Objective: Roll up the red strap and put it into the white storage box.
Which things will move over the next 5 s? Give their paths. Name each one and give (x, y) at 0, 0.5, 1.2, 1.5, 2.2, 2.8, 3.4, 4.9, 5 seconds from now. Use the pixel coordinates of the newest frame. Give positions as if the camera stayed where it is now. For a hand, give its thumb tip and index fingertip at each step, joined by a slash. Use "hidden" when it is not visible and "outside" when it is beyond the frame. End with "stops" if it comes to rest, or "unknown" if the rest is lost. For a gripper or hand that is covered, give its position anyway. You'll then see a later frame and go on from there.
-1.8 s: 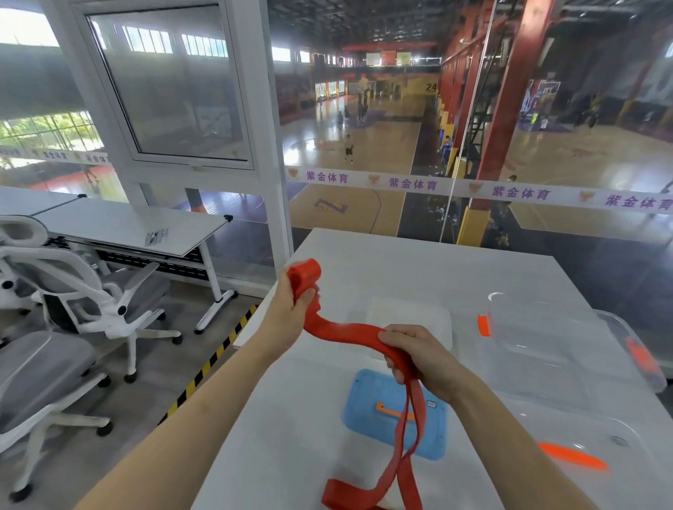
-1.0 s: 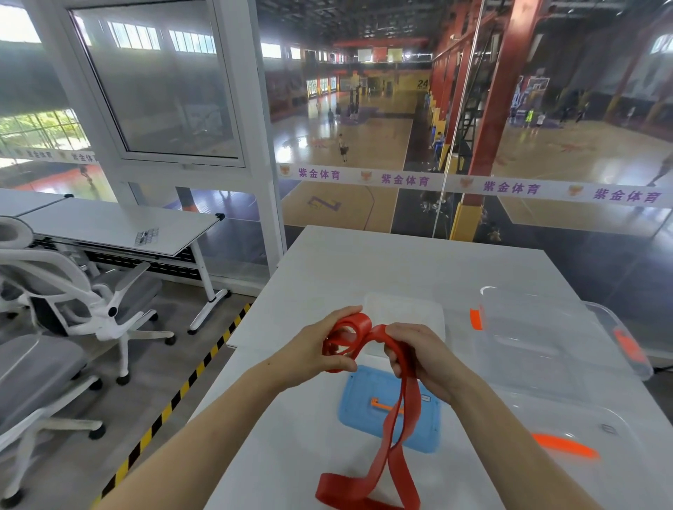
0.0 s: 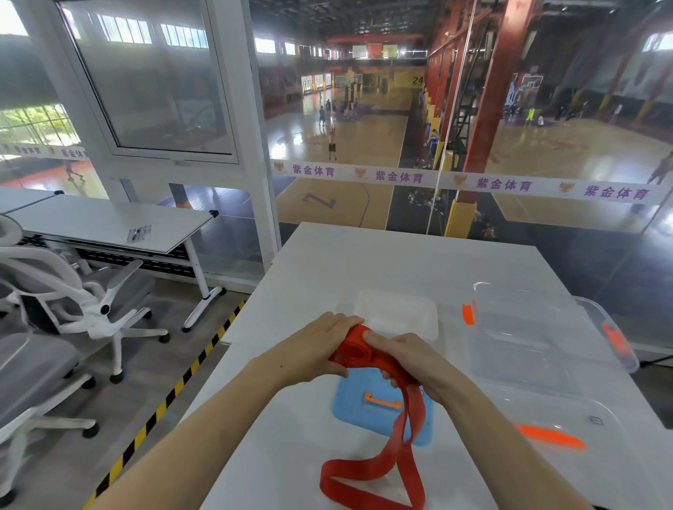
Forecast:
red strap: (383, 361) (383, 347) (382, 337) (371, 341) (376, 360) (376, 352) (367, 350) (386, 356) (386, 355)
left hand: (351, 368)/(361, 317) (356, 356)/(363, 295) (353, 310)/(365, 307) (345, 290)/(357, 287) (343, 345)/(360, 326) (350, 318)/(341, 286) (330, 298)/(354, 304) (375, 325)/(380, 310) (375, 327)/(381, 308)
right hand: (364, 328)/(367, 359) (375, 328)/(379, 345) (382, 313)/(367, 335) (374, 334)/(363, 371) (381, 322)/(377, 368) (381, 329)/(370, 349) (387, 325)/(357, 369) (390, 316)/(370, 354) (390, 320)/(373, 351)

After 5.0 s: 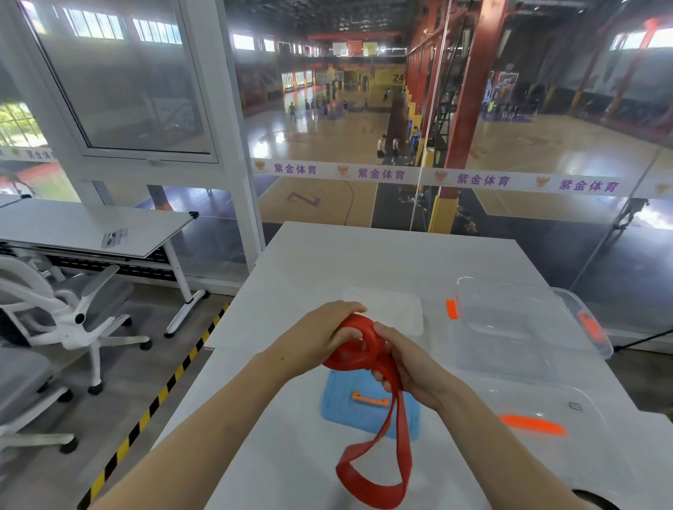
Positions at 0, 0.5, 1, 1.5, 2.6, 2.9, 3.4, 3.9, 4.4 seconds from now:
red strap: (370, 355) (369, 342) (367, 333) (360, 328) (360, 361) (353, 361) (358, 344) (366, 338) (372, 364)
left hand: (359, 327)/(364, 308) (337, 323)/(349, 318) (339, 301)/(346, 297) (324, 289)/(331, 279) (350, 318)/(352, 329) (359, 329)/(362, 324) (332, 300)/(341, 290) (340, 306)/(347, 300) (367, 323)/(372, 310)
right hand: (373, 320)/(357, 352) (385, 316)/(364, 350) (391, 314)/(354, 364) (389, 315)/(375, 351) (354, 383)/(368, 354) (349, 397)/(364, 335) (378, 355)/(384, 320) (384, 322)/(387, 295) (381, 331)/(385, 322)

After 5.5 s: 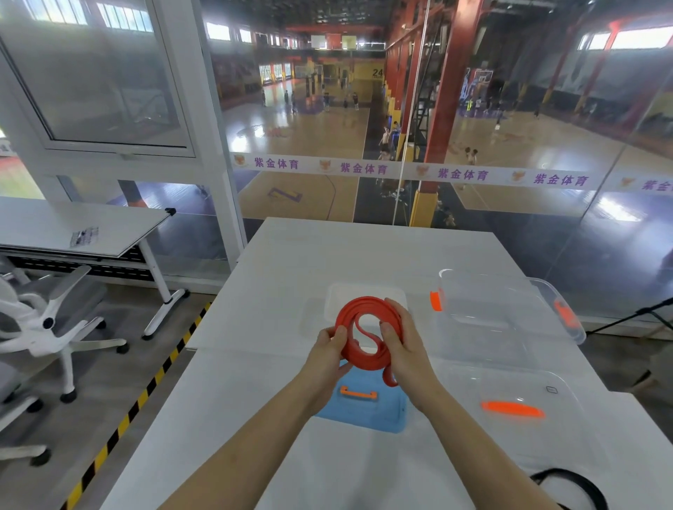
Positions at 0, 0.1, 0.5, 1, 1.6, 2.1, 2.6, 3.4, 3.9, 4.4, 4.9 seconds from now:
red strap: (369, 334) (372, 339) (362, 358) (361, 349) (362, 356) (355, 359) (356, 357) (348, 345) (340, 347) (337, 354) (353, 323)
left hand: (342, 325)/(350, 330) (344, 322)/(351, 324) (347, 320)/(358, 314) (345, 316)/(353, 308) (338, 311)/(348, 328) (337, 308)/(343, 327) (328, 310)/(344, 333) (309, 313)/(331, 326) (317, 323)/(321, 327) (319, 337)/(320, 339) (341, 310)/(339, 315)
right hand: (385, 323)/(383, 300) (386, 326)/(383, 304) (365, 341)/(380, 316) (365, 332)/(382, 315) (361, 338)/(379, 315) (376, 329)/(381, 323) (374, 331)/(372, 325) (373, 346)/(380, 327) (359, 352)/(365, 334) (351, 354)/(356, 344) (363, 320)/(366, 317)

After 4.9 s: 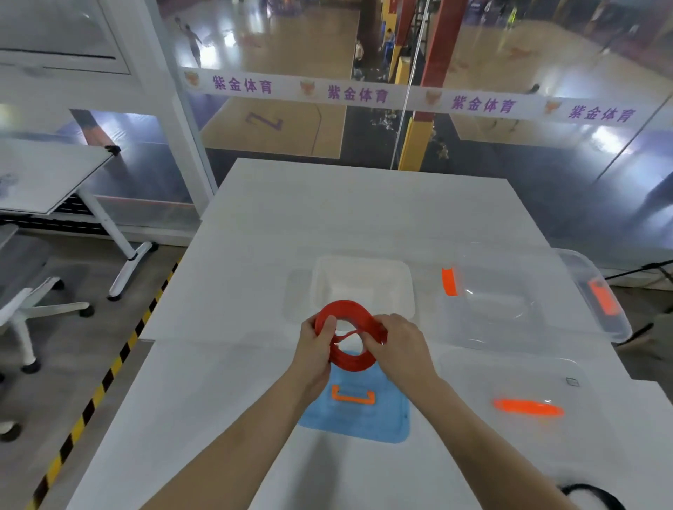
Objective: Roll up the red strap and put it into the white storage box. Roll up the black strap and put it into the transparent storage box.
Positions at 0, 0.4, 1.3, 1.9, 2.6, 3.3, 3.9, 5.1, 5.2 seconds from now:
red strap: (349, 335) (353, 294) (339, 295) (339, 297) (346, 294) stops
black strap: (591, 493) (591, 493) (591, 493) (591, 493) (591, 493) (591, 493) (591, 493) outside outside
left hand: (333, 319)/(330, 320) (315, 287)/(322, 288) (310, 294)/(307, 276) (311, 296)/(305, 278) (313, 296)/(306, 279) (425, 448)/(423, 416) outside outside outside
right hand: (363, 333)/(367, 326) (366, 290)/(369, 291) (349, 290)/(353, 285) (347, 293)/(350, 289) (362, 296)/(362, 287) (506, 485)/(507, 466) outside outside outside

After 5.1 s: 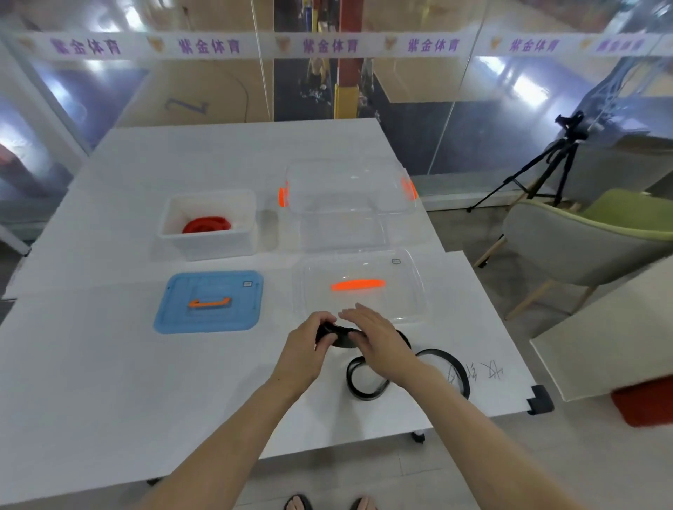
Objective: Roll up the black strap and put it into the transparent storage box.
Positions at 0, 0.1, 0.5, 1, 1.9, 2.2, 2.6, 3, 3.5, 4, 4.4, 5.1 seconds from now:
black strap: (370, 363) (370, 363) (380, 348) (373, 326) (374, 286) (399, 259) (400, 274) (404, 313) (397, 309) (408, 295) (410, 290) (403, 288)
left hand: (330, 333)/(334, 321) (330, 318)/(333, 303) (341, 274)/(344, 255) (370, 222)/(375, 211) (270, 100)/(293, 93) (229, 142)/(253, 137) (273, 176)/(285, 169) (315, 184)/(329, 178) (350, 193)/(365, 191) (355, 210)/(357, 194) (366, 218)/(381, 199) (349, 202)/(368, 203)
right hand: (354, 333)/(342, 316) (353, 324)/(342, 315) (368, 282)/(352, 283) (390, 253)/(376, 249) (360, 314)/(365, 316) (385, 268)/(395, 272) (396, 266)/(402, 282) (400, 305)/(394, 306) (385, 252)/(386, 258) (407, 220)/(395, 221) (413, 209)/(397, 209) (391, 232)/(380, 237)

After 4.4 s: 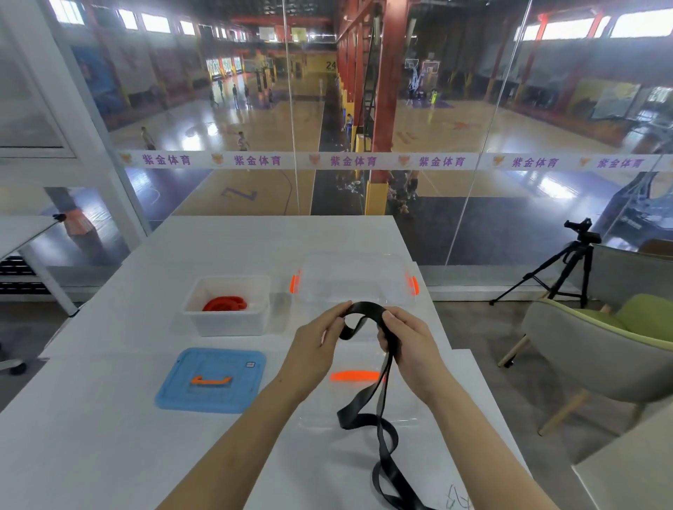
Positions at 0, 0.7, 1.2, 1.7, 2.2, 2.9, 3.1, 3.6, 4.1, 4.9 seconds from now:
black strap: (381, 391) (373, 389) (368, 395) (363, 391) (361, 391) (376, 389) (381, 390) (377, 403) (371, 398) (378, 395)
left hand: (341, 319)/(355, 303) (326, 304)/(344, 305) (329, 315)/(331, 301) (332, 305)/(335, 287) (331, 312)/(349, 292) (361, 311)/(343, 314) (331, 323)/(354, 301) (341, 320)/(338, 322) (345, 329)/(341, 343) (342, 314)/(362, 320)
right hand: (384, 314)/(368, 313) (363, 333)/(351, 337) (358, 340)/(344, 348) (345, 349)/(345, 340) (361, 353)/(353, 358) (371, 321)/(352, 346) (365, 327)/(358, 326) (350, 353)/(348, 336) (355, 354)/(360, 340) (365, 338)/(369, 330)

